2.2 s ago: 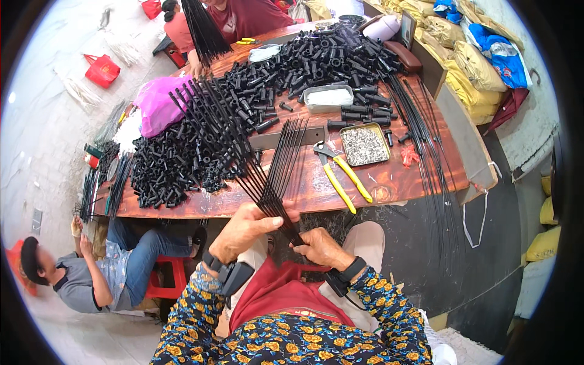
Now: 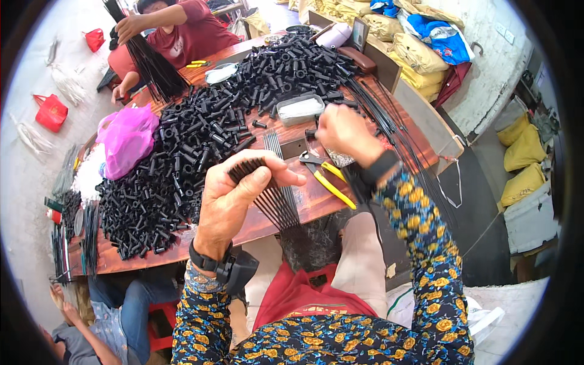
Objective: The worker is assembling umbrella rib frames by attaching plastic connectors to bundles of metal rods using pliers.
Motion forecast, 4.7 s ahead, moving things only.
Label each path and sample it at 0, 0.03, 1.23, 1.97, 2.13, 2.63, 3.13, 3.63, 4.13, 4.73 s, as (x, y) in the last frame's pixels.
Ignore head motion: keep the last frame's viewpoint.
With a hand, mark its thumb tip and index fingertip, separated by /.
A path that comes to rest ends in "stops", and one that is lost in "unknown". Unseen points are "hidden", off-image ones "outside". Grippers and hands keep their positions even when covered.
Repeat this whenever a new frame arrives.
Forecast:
bundle of black umbrella ribs: (278, 205) (276, 205) (277, 215) (280, 223) (279, 224) (282, 222) (286, 217) (288, 217) (289, 218) (286, 222)
thin silver wire: hidden hidden (296, 148) (287, 149) (285, 149) (292, 146) (302, 154) (288, 154) (285, 151) (270, 152)
left hand: (265, 167)/(279, 164) (264, 168)/(277, 165) (272, 151)/(289, 148) (275, 156)/(293, 154) (275, 157)/(293, 155) (289, 162)/(307, 155) (296, 166)/(305, 157) (297, 166)/(299, 160) (303, 172)/(311, 162) (289, 163)/(301, 158)
right hand: (322, 133)/(324, 127) (324, 122)/(325, 117) (324, 146)/(313, 143) (328, 154)/(295, 139) (327, 154)/(294, 139) (328, 134)/(298, 137) (326, 147)/(310, 151) (325, 147)/(301, 154) (313, 151)/(301, 141) (335, 198)/(337, 183)

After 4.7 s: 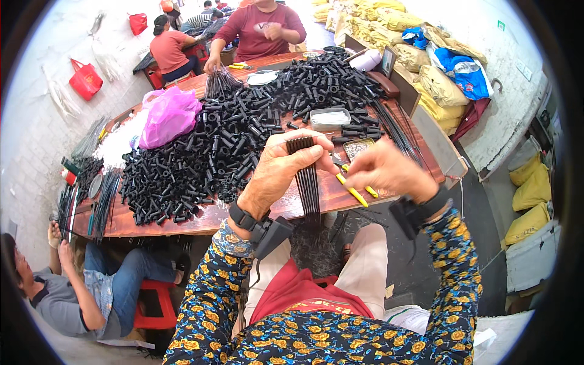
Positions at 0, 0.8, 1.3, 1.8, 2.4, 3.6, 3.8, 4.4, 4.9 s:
bundle of black umbrella ribs: (309, 194) (301, 197) (300, 262) (313, 208) (311, 233) (313, 208) (314, 229) (309, 236) (308, 214)
thin silver wire: (306, 137) (279, 174) (299, 165) (317, 158) hidden (310, 177) (314, 227) (321, 293) (305, 189)
left hand: (319, 147)/(328, 145) (317, 188)/(310, 153) (322, 187)/(315, 159) (320, 192)/(314, 160) (323, 195)/(314, 167) (323, 190)/(315, 163) (329, 195)/(321, 166) (318, 186)/(310, 158) (321, 190)/(313, 161)
right hand: (350, 186)/(353, 177) (295, 216)/(293, 199) (312, 258)/(304, 232) (337, 114)/(337, 111) (334, 122)/(334, 119) (338, 118)/(338, 117) (345, 116)/(345, 116) (331, 135)/(325, 130) (332, 150)/(316, 139)

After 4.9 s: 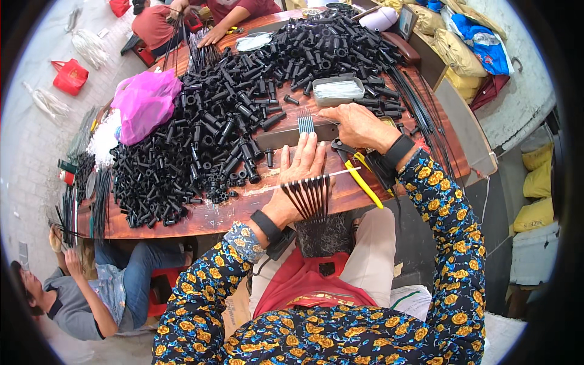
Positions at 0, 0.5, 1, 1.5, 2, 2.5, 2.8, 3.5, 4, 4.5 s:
bundle of black umbrella ribs: (313, 208) (315, 221) (319, 245) (321, 223) (325, 210) (322, 231) (318, 227) (313, 199) (305, 212) hidden
thin silver wire: (310, 179) (319, 221) (331, 312) (330, 237) (328, 192) (332, 269) (326, 255) (309, 171) (302, 215) hidden
thin silver wire: (315, 114) (313, 112) (313, 113) (318, 112) (308, 108) (336, 118) (374, 135) hidden hidden hidden
right hand: (343, 128)/(323, 114) (345, 123)/(323, 113) (346, 119)/(322, 110) (341, 110)/(327, 108) (322, 111)/(315, 108) (426, 98)/(421, 124) unknown

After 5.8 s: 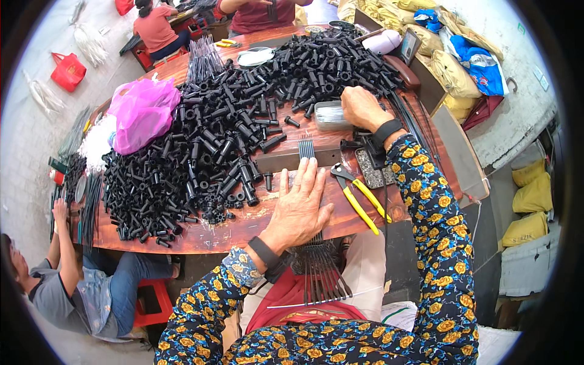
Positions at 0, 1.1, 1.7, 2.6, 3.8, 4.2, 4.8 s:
thin silver wire: (324, 301) hidden (327, 296) hidden hidden (336, 278) hidden
right hand: (349, 107)/(347, 102) (335, 139)/(324, 131) (339, 137)/(327, 131) (342, 136)/(327, 130) (341, 130)/(328, 126) (339, 134)/(323, 128) (336, 133)/(317, 128)

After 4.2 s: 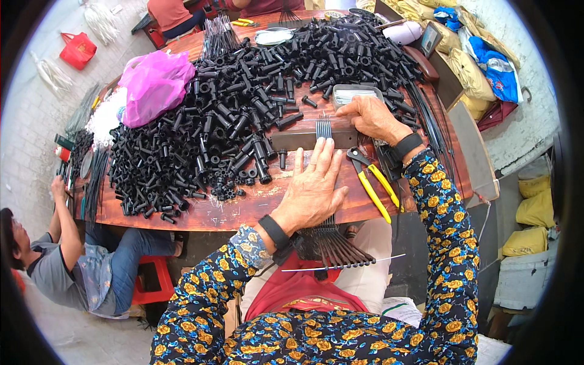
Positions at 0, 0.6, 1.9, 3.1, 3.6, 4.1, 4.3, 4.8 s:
bundle of black umbrella ribs: (328, 237) hidden (323, 230) (421, 151) (343, 231) (286, 213) (297, 217) (303, 233)
thin silver wire: (343, 265) hidden hidden hidden hidden (333, 250) (353, 242) hidden
thin silver wire: (330, 115) (327, 113) hidden hidden hidden (340, 254) (360, 246) hidden
right hand: (356, 118)/(340, 112) (353, 117)/(334, 110) (361, 122)/(354, 107) (390, 268)/(405, 247) (372, 182)/(367, 193) (327, 250)/(327, 226) (296, 258)/(300, 210) (397, 230)/(378, 208)

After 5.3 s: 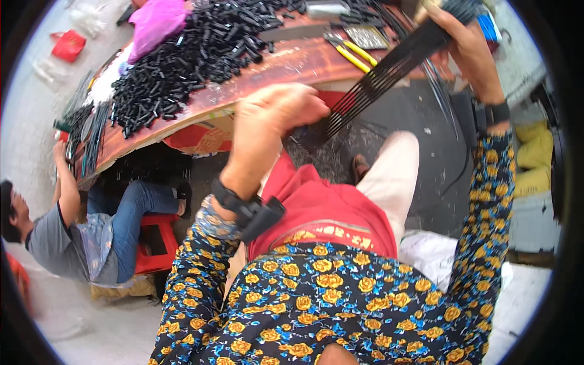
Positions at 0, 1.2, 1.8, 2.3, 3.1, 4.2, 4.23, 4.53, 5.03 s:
bundle of black umbrella ribs: (392, 68) (341, 78) (316, 84) (312, 115) (326, 137) (325, 156) (324, 156) (318, 151) (316, 153)
thin silver wire: hidden hidden (310, 54) (317, 69) (331, 102) (316, 105) (315, 104) (313, 101) (308, 103)
thin silver wire: hidden hidden (316, 47) (322, 62) (333, 93) (321, 97) (321, 96) (319, 93) (304, 96)
left hand: (302, 92)/(316, 96) (315, 198)/(319, 197) (287, 165)/(290, 160) (266, 14)/(265, 7) (300, 81)/outside (305, 115)/(309, 109) (304, 114)/(308, 108) (279, 92)/(281, 94) (292, 107)/(295, 104)
right hand: (432, 13)/(420, 16) (323, 44)/(330, 54) (303, 91)/(309, 101) (305, 134)/(308, 140) (309, 139)/(304, 147) (310, 130)/(303, 140) (309, 131)/(302, 140) (303, 130)/(303, 143) (301, 130)/(297, 142)

